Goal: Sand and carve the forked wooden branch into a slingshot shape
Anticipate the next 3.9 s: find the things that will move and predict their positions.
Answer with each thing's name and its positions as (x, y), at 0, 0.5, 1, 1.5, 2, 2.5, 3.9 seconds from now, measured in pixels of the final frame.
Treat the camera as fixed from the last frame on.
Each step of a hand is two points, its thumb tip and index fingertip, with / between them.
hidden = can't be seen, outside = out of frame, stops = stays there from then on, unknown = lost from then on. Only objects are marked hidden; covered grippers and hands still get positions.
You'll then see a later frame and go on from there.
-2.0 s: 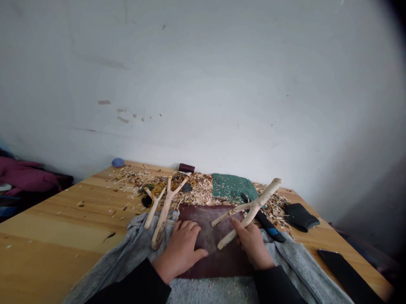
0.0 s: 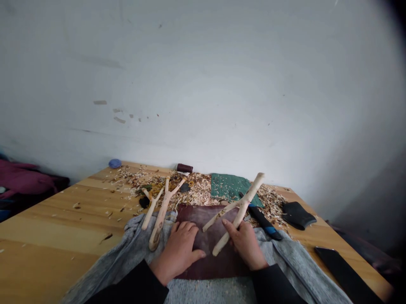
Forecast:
large peeled forked wooden branch: (244, 203) (256, 202) (267, 203) (253, 202) (243, 202) (249, 204) (241, 202)
right hand: (224, 220)/(231, 232) (234, 214)/(241, 227) (242, 210)/(248, 225) (236, 213)/(241, 226) (222, 220)/(228, 232) (230, 216)/(236, 229) (221, 221)/(228, 233)

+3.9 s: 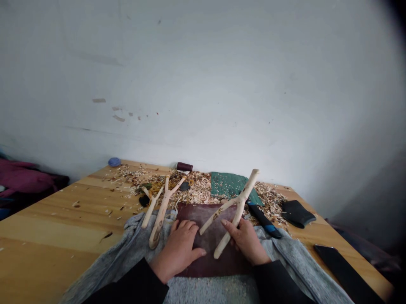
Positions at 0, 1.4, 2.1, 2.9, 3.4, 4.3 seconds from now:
large peeled forked wooden branch: (241, 201) (244, 201) (251, 201) (270, 202) (251, 200) (265, 202)
left hand: (204, 249)/(201, 235) (197, 254)/(201, 232) stops
right hand: (221, 220)/(228, 232) (226, 218)/(233, 229) (234, 214)/(239, 226) (246, 209)/(250, 223) (234, 214)/(239, 226) (243, 209)/(249, 223)

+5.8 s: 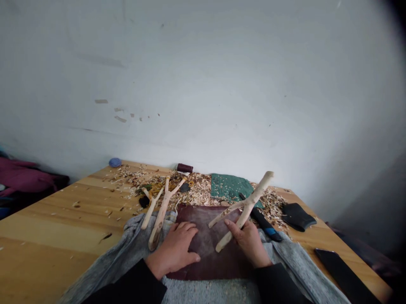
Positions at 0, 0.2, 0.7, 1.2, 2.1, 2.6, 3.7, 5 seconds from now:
large peeled forked wooden branch: (249, 203) (254, 204) (244, 203) (246, 205) (252, 204) (245, 203) (264, 203) (270, 205)
right hand: (226, 221)/(234, 232) (233, 216)/(240, 228) (223, 222)/(231, 233) (227, 219)/(233, 231) (232, 216)/(238, 229) (224, 220)/(231, 232) (239, 213)/(245, 226) (242, 211)/(247, 225)

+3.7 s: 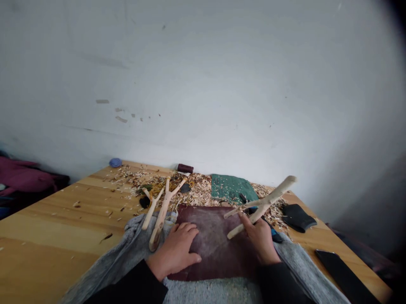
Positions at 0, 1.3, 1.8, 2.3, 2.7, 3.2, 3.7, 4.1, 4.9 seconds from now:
large peeled forked wooden branch: (265, 204) (271, 206) (270, 206) (247, 203) (259, 204) (273, 205) (254, 204) (251, 204) (247, 204)
right hand: (240, 214)/(245, 227) (243, 212)/(247, 226) (244, 212)/(249, 225) (229, 220)/(236, 233) (235, 216)/(242, 228) (243, 212)/(248, 225) (234, 217)/(240, 229) (229, 220)/(236, 231) (224, 222)/(232, 233)

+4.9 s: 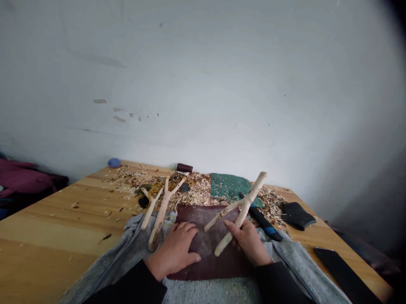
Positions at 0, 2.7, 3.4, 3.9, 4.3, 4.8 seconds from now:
large peeled forked wooden branch: (246, 203) (247, 204) (248, 204) (259, 203) (261, 203) (248, 203)
right hand: (223, 221)/(232, 232) (225, 219)/(233, 231) (227, 218)/(236, 231) (233, 215)/(240, 227) (237, 213)/(244, 226) (227, 218)/(235, 231)

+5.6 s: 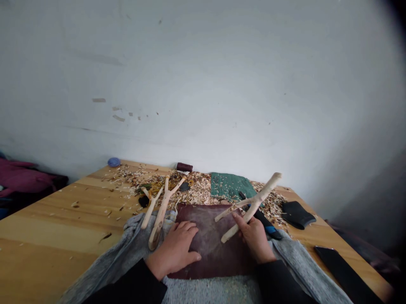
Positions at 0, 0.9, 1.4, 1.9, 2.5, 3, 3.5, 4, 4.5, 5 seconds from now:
large peeled forked wooden branch: (256, 202) (261, 201) (254, 202) (244, 202) (247, 202) (260, 201) (266, 202) (252, 202) (244, 202) (254, 202)
right hand: (234, 214)/(240, 226) (236, 213)/(243, 225) (233, 214)/(239, 226) (222, 221)/(230, 233) (227, 218)/(234, 230) (236, 212)/(243, 225) (240, 210)/(246, 224) (232, 214)/(239, 226) (223, 221)/(230, 233) (232, 215)/(240, 227)

